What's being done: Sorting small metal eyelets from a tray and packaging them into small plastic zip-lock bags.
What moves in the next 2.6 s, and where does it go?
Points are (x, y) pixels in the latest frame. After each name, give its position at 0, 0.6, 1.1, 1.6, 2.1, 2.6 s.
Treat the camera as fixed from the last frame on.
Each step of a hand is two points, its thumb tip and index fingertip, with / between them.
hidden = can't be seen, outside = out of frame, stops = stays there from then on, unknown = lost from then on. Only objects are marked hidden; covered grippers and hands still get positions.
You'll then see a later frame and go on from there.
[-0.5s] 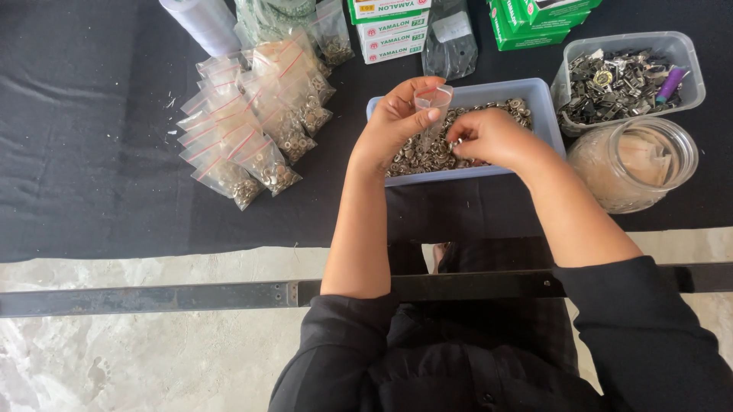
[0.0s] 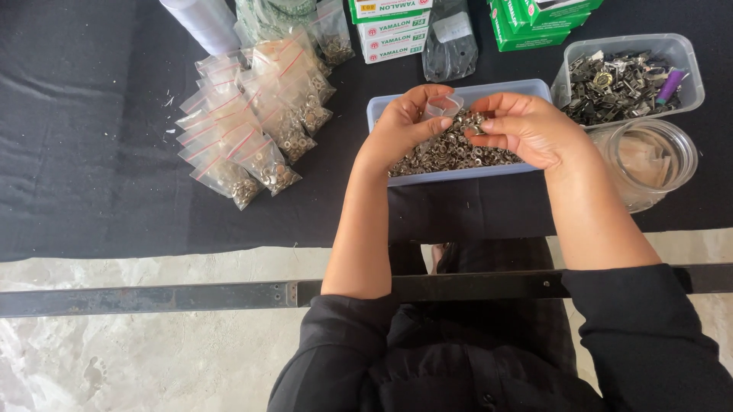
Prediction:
pinch of small metal eyelets: (478, 124) (487, 104) (476, 96) (478, 96) (477, 98) (472, 102)
left hand: (454, 124)/(451, 94) (455, 128)/(458, 99) stops
right hand: (482, 126)/(475, 110) (491, 101)/(482, 94) (464, 106)/(457, 95) (466, 102)/(455, 98) (465, 103)/(449, 99) (466, 107)/(446, 104)

